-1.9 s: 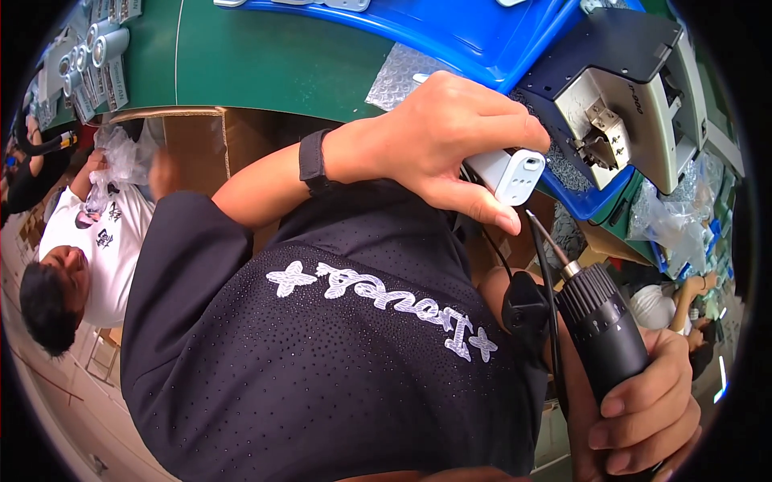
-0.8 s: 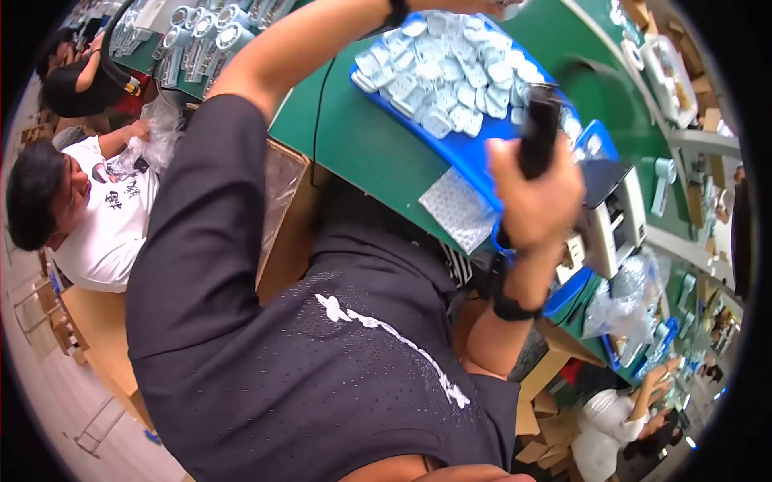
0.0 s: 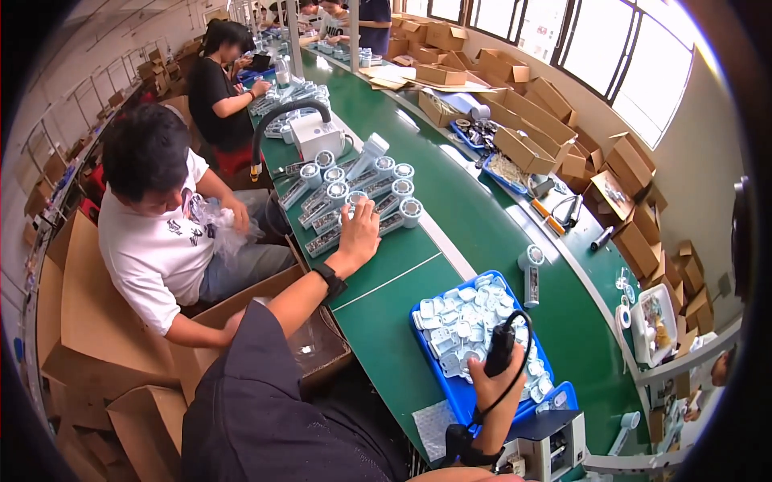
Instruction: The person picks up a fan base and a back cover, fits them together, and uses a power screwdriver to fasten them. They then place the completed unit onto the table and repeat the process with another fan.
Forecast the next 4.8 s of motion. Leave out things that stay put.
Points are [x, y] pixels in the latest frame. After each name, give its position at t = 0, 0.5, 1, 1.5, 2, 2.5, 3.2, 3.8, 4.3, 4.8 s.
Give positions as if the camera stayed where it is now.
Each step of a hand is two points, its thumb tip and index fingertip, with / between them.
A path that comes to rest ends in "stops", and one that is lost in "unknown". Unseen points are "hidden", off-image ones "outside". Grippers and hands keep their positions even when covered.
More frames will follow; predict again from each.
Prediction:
black power screwdriver: [498, 352] [524, 415] outside outside outside outside outside outside outside outside
light blue handheld fan: [341, 224] [452, 352] [452, 443] [460, 448] stops
light blue fan back cover: hidden [488, 405] [446, 466] [464, 464] stops
left hand: [382, 239]/[377, 215] [452, 345]/[466, 342] [441, 479]/[463, 463] outside/[472, 457] stops
right hand: [476, 362]/[504, 344] [491, 405]/[529, 381] outside/[513, 470] outside outside/[594, 469] outside outside outside outside/[593, 468] outside

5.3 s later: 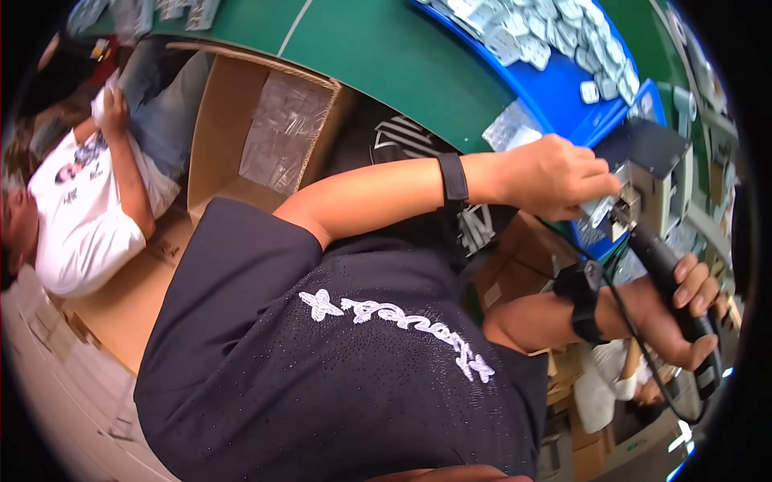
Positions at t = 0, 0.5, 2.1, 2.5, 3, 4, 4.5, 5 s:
black power screwdriver: [673, 289] [663, 329] [494, 21] [624, 164] [623, 250] [657, 317] [660, 317] [643, 329]
light blue handheld fan: [567, 183] [550, 155] [708, 202] stops
light blue fan back cover: [602, 210] [571, 212] hidden hidden hidden hidden hidden hidden
light blue handheld fan: hidden outside outside outside [561, 142] [558, 188] stops
light blue fan back cover: hidden hidden hidden [577, 133] [579, 218] stops
left hand: [576, 212]/[607, 193] [563, 171]/[597, 168] unknown
right hand: [706, 356]/[717, 305] [687, 370]/[697, 329] [507, 51]/[523, 15] [587, 134]/[615, 117] [593, 221]/[625, 199] [671, 368]/[693, 307] [661, 410]/[700, 328] [637, 432]/[688, 362]

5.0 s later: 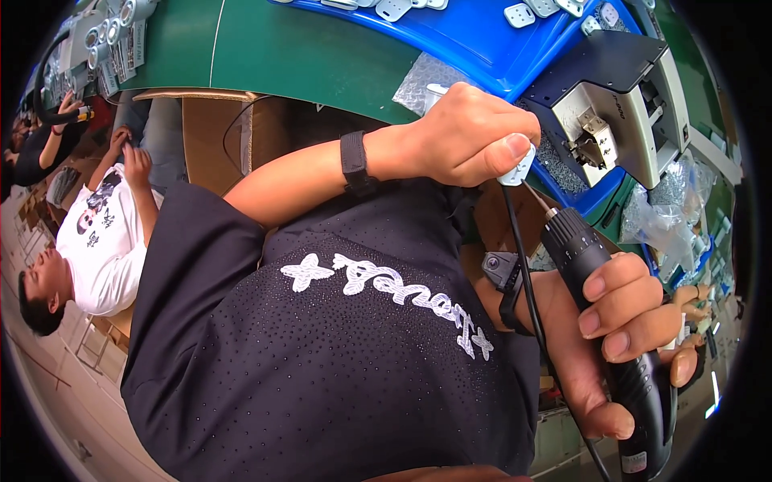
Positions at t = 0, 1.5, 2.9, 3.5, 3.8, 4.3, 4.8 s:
black power screwdriver: [609, 311] [604, 303] [631, 312] [619, 301] [621, 310] [626, 322] [606, 326]
right hand: [588, 458]/[678, 373] [578, 444]/[668, 366] [641, 408]/[698, 301] [598, 453]/[686, 344] [606, 445]/[677, 340] [628, 439]/[683, 335] [580, 465]/[665, 372]

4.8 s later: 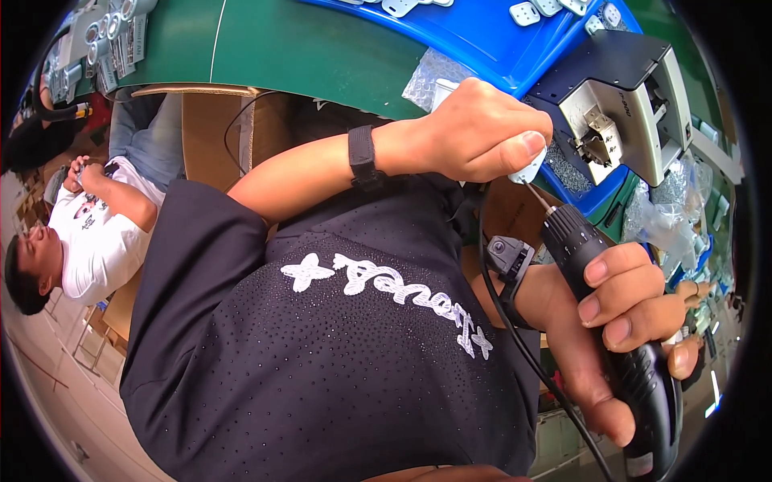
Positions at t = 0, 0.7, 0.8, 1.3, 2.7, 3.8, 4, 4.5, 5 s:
black power screwdriver: [615, 319] [619, 310] [621, 305] [620, 54] [609, 134] [676, 234] [668, 227] [649, 274] [672, 209]
light blue handheld fan: [489, 135] [479, 133] [469, 130] hidden hidden hidden hidden hidden hidden
light blue handheld fan: hidden hidden hidden hidden [324, 42] [485, 131] [481, 126] [480, 131] [488, 132]
light blue fan back cover: hidden hidden hidden hidden [517, 100] [513, 159] [515, 157] [522, 161] [529, 164]
right hand: [590, 462]/[676, 363] [600, 445]/[679, 337] [605, 445]/[685, 337] outside [536, 103]/[576, 39] [690, 212]/[698, 195] [683, 223]/[696, 202] [672, 378]/[720, 295] [692, 223]/[706, 202]

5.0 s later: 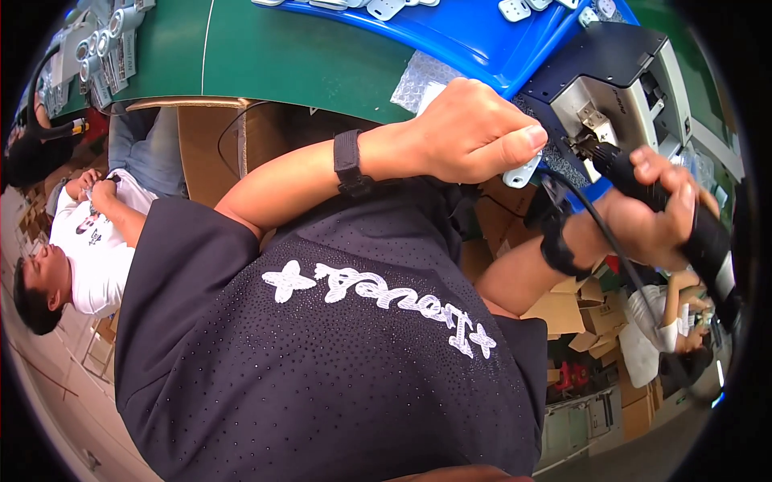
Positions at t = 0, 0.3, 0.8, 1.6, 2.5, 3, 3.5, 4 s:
black power screwdriver: [669, 211] [649, 289] [643, 281] [638, 296] [651, 281] [638, 281] [627, 293] [646, 272]
right hand: [689, 226]/[705, 204] [683, 337]/[707, 292] [669, 351]/[704, 292] [654, 414]/[719, 330] [676, 401]/[710, 307] [668, 396]/[687, 314] [637, 427]/[677, 327] [672, 385]/[692, 270]

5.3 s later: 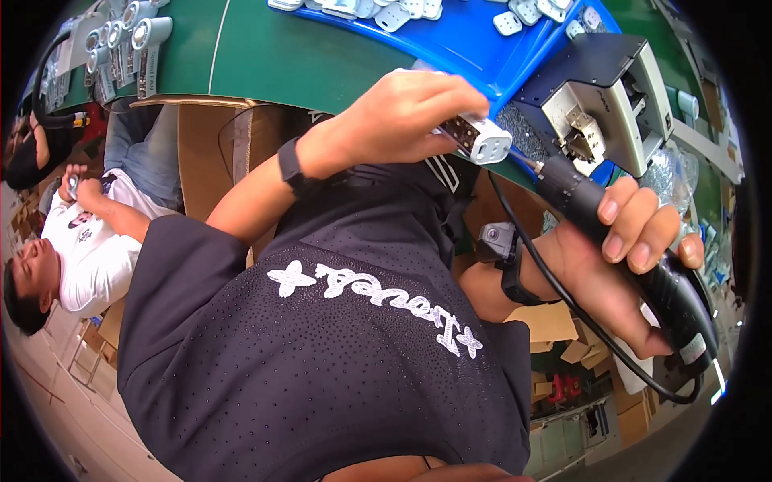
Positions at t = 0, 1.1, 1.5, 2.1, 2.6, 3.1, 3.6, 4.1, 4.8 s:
black power screwdriver: [627, 247] outside [526, 6] [563, 133] [567, 166] [651, 227] [633, 266] [613, 289] [650, 272]
light blue handheld fan: [458, 123] outside outside outside hidden hidden hidden hidden hidden
light blue handheld fan: [148, 52] [148, 52] [164, 45] [355, 78] [489, 144] [483, 135] [487, 141] stops
light blue fan back cover: hidden hidden [487, 9] [498, 155] [515, 165] [505, 153] [513, 158] [512, 158] [507, 154]
left hand: [470, 135]/[485, 108] outside [168, 75]/[144, 64] [352, 67]/[385, 14] [507, 192]/[534, 144] [504, 185]/[523, 136] [506, 197]/[524, 144] stops
right hand: [655, 386]/[685, 276] outside [485, 2]/outside [503, 143]/[532, 83] [529, 153]/[563, 140] [667, 221]/[681, 207] [664, 348]/[702, 281] [642, 349]/[680, 309] [681, 351]/[714, 287]

